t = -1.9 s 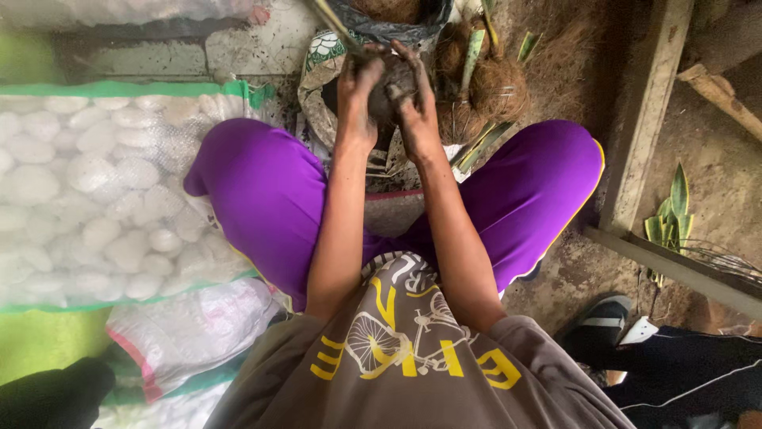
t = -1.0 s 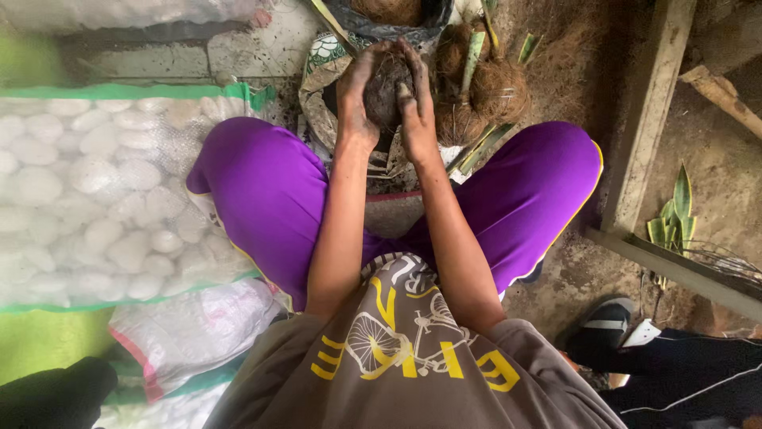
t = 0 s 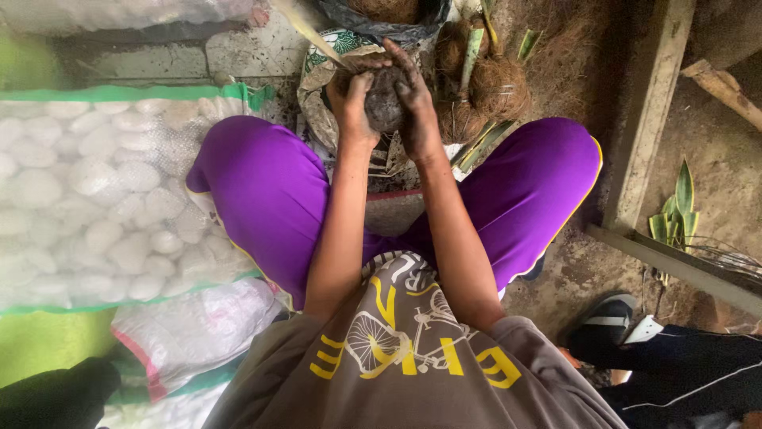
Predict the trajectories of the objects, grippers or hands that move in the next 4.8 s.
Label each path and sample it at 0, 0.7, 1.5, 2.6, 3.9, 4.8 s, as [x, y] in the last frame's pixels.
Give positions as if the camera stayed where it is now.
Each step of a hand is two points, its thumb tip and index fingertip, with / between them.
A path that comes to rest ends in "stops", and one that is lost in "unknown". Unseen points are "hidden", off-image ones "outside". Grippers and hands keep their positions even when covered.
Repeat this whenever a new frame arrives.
dark soil ball with snake plant leaf: [382, 98] [396, 100] [399, 106] [389, 98] [397, 104] [392, 96]
left hand: [370, 62]/[376, 53] [403, 58]/[370, 21] [414, 81]/[409, 76] [379, 66]/[388, 60] [391, 65]/[396, 52] [379, 56]/[386, 44]
right hand: [402, 85]/[396, 46] [424, 62]/[419, 63] [431, 79]/[430, 37] [409, 87]/[414, 46] [453, 67]/[406, 49] [434, 82]/[406, 48]

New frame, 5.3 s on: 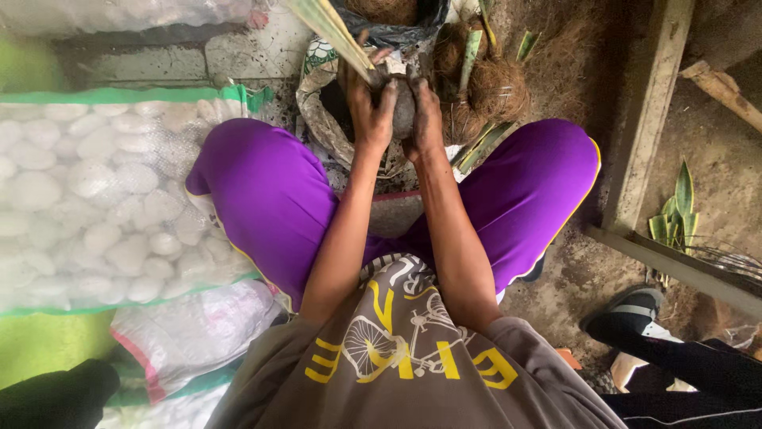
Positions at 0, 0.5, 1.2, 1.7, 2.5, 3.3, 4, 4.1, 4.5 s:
dark soil ball with snake plant leaf: [396, 105] [394, 97] [384, 99] [378, 97] [401, 89] [391, 102] [396, 107] [395, 106] [389, 104]
left hand: [397, 69]/[388, 43] [384, 64]/[392, 57] [350, 67]/[357, 54] [342, 71]/[357, 58] [412, 85]/[392, 46] [373, 63]/[397, 56] [390, 66]/[357, 40] [386, 63]/[340, 39] [375, 67]/[391, 65]
right hand: [424, 70]/[397, 70] [431, 86]/[425, 42] [381, 112]/[404, 58] [373, 128]/[384, 65] [438, 69]/[442, 44] [426, 80]/[418, 51] [420, 70]/[399, 73] [417, 69]/[416, 74] [404, 84]/[401, 70]

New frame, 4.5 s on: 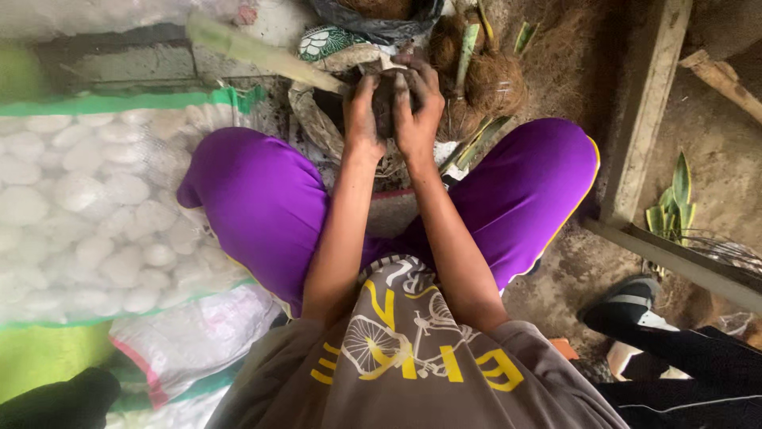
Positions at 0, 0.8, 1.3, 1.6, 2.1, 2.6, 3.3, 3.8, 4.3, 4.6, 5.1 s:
dark soil ball with snake plant leaf: [385, 101] [395, 114] [389, 102] [392, 103] [386, 105] [380, 103] [381, 111] [370, 95] stops
left hand: [370, 63]/[386, 61] [380, 69]/[375, 30] [373, 60]/[391, 54] [364, 57]/[390, 42] [348, 66]/[362, 32] [363, 55]/[388, 48] [354, 67]/[378, 68] [338, 56]/[357, 55] [332, 67]/[343, 64] [326, 72]/[341, 63] [319, 75]/[338, 54]
right hand: [400, 80]/[397, 65] [407, 85]/[392, 76] [409, 82]/[405, 38] [452, 81]/[420, 21] [385, 93]/[384, 71] [400, 109]/[408, 35] [446, 86]/[420, 24] [450, 85]/[434, 30] [440, 67]/[409, 35] [441, 82]/[429, 34] [406, 109]/[428, 44]

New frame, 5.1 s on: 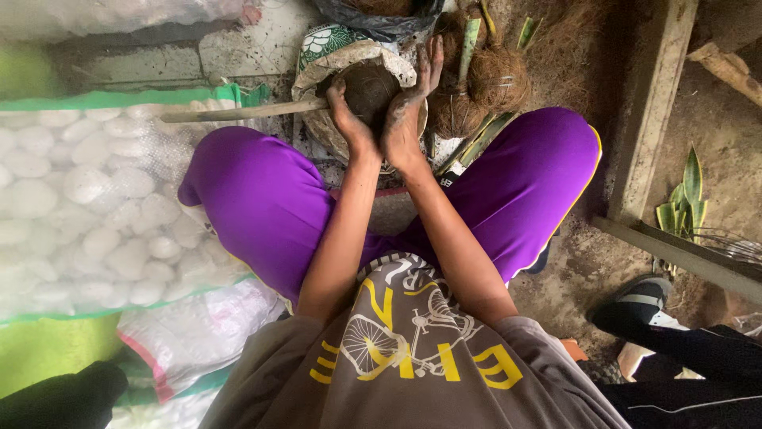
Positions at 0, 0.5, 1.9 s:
dark soil ball with snake plant leaf: [369, 94] [372, 88] [387, 96]
left hand: [321, 72]/[340, 52] [328, 60]/[344, 50] [372, 58]/[377, 43]
right hand: [407, 104]/[428, 40] [425, 91]/[424, 32] [415, 71]/[411, 46]

